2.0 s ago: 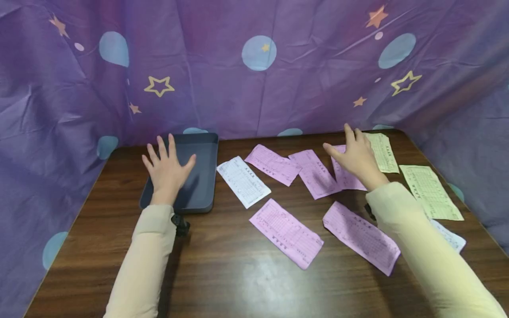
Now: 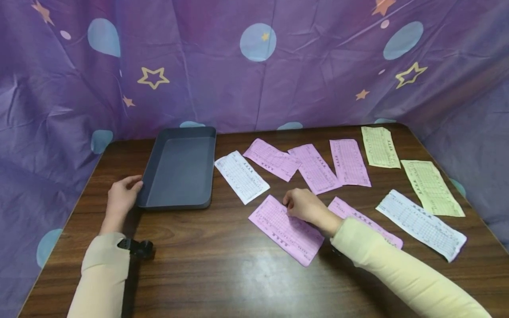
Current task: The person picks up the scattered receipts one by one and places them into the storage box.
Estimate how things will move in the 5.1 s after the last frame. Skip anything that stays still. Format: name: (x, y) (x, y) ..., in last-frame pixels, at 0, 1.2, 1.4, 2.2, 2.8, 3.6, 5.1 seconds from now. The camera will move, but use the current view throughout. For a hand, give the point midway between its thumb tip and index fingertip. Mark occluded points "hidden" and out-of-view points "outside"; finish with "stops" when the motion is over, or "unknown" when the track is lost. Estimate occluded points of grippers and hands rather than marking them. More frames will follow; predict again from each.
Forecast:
pink receipt: (285, 230) (278, 217) (273, 208) (236, 177) (202, 175) (189, 182) (184, 190)
right hand: (293, 208) (288, 198) (286, 190) (259, 165) (225, 167) (208, 174) (238, 168)

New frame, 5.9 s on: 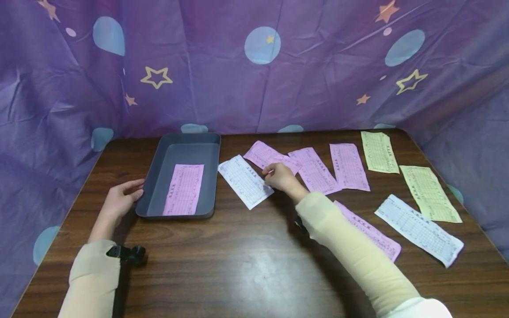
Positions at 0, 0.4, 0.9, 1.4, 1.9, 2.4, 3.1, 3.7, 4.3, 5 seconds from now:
dark gray storage tray: (181, 176) (181, 176) (181, 176) (181, 176) (181, 176) (181, 176) (181, 176) (181, 176) (185, 177) (198, 177)
white receipt: (246, 181) (245, 182) (244, 183) (245, 181) (243, 180) (242, 178) (248, 167) (247, 157) (231, 163) (211, 177)
left hand: (154, 184) (154, 185) (154, 184) (155, 185) (155, 184) (155, 185) (155, 185) (155, 184) (160, 185) (171, 186)
right hand: (273, 178) (271, 184) (268, 181) (269, 185) (269, 184) (264, 178) (268, 166) (269, 158) (252, 164) (233, 179)

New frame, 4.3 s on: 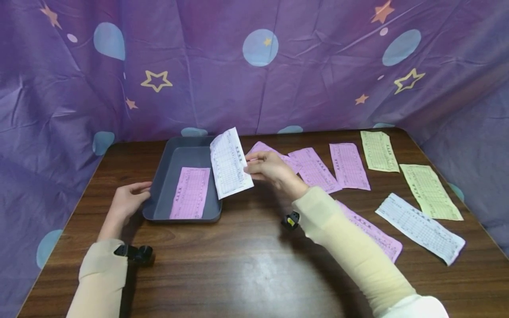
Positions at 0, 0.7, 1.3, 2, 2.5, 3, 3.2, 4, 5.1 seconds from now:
dark gray storage tray: (186, 178) (199, 178) (204, 178) (211, 179) (216, 179) stops
white receipt: (231, 164) (214, 177) (213, 182) (218, 186) stops
pink receipt: (266, 152) (266, 152) (266, 152) (266, 152) (266, 152) (266, 152) (266, 152) (266, 152) (278, 157)
left hand: (161, 187) (172, 188) (178, 189) (186, 189) stops
right hand: (252, 165) (233, 180) (231, 184) (233, 186) (236, 183) (258, 165) (271, 159) (300, 159) (304, 166)

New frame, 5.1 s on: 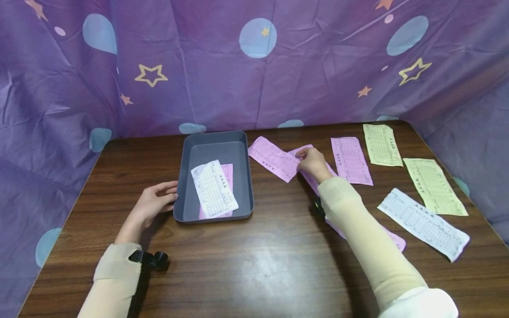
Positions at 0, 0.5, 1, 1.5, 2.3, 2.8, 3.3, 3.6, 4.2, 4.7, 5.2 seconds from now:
pink receipt: (274, 159) (274, 158) (275, 161) (279, 154) (264, 139) (230, 164) (216, 178) (213, 181) (212, 185) stops
right hand: (305, 162) (305, 162) (305, 161) (306, 156) (291, 148) (259, 168) (244, 180) (240, 183) (240, 187) stops

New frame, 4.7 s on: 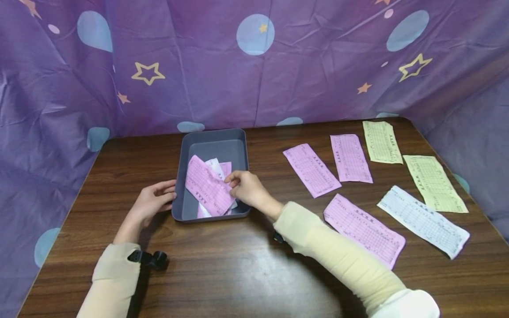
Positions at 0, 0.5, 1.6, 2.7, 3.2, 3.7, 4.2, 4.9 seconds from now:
pink receipt: (364, 231) (364, 231) (364, 231) (364, 231) (364, 233) (363, 231) (344, 224) (315, 190)
right hand: (238, 188) (242, 186) (296, 168) (348, 195) (349, 202) (349, 203) (348, 191) (342, 166)

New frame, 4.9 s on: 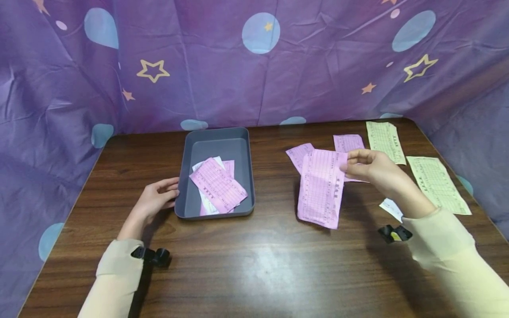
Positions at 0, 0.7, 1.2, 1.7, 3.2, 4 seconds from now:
pink receipt: (322, 188) (288, 157) (251, 160) (225, 174) (215, 186) (217, 187)
right hand: (345, 166) (321, 142) (283, 146) (255, 161) (243, 166) (281, 162)

